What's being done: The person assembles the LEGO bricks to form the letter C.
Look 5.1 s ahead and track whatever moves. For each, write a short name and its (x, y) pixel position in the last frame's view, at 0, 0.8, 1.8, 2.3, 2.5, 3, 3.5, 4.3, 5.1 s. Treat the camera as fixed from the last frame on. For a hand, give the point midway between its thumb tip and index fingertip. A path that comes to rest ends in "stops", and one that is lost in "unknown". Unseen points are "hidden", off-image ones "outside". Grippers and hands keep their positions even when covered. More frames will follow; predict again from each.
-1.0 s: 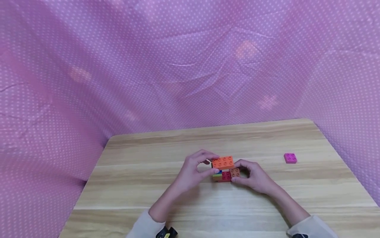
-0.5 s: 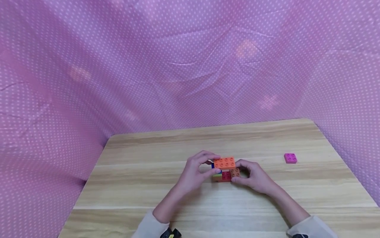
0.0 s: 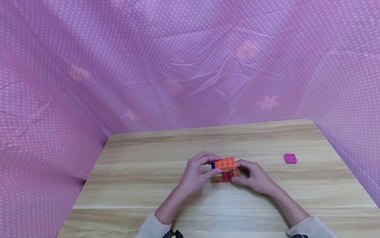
right hand: (228, 175) (228, 174) (228, 172) (228, 173) (228, 173) (230, 173) (259, 154) (291, 156) (285, 154)

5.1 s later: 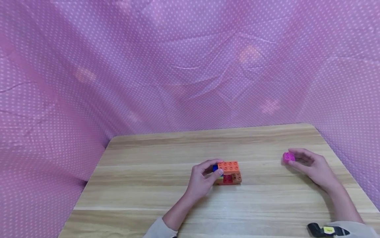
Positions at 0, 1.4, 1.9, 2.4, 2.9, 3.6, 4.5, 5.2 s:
orange 2x4 LEGO brick: (228, 167) (227, 166) (228, 167) (229, 168) (230, 170) (232, 170) (230, 166) (226, 158)
magenta 2x2 LEGO brick: (289, 157) (237, 169) (240, 169) (241, 170) (243, 172) (245, 170) (243, 165) (236, 164)
right hand: (285, 157) (231, 170) (230, 170) (230, 170) (232, 170) (235, 169) (233, 166) (232, 165)

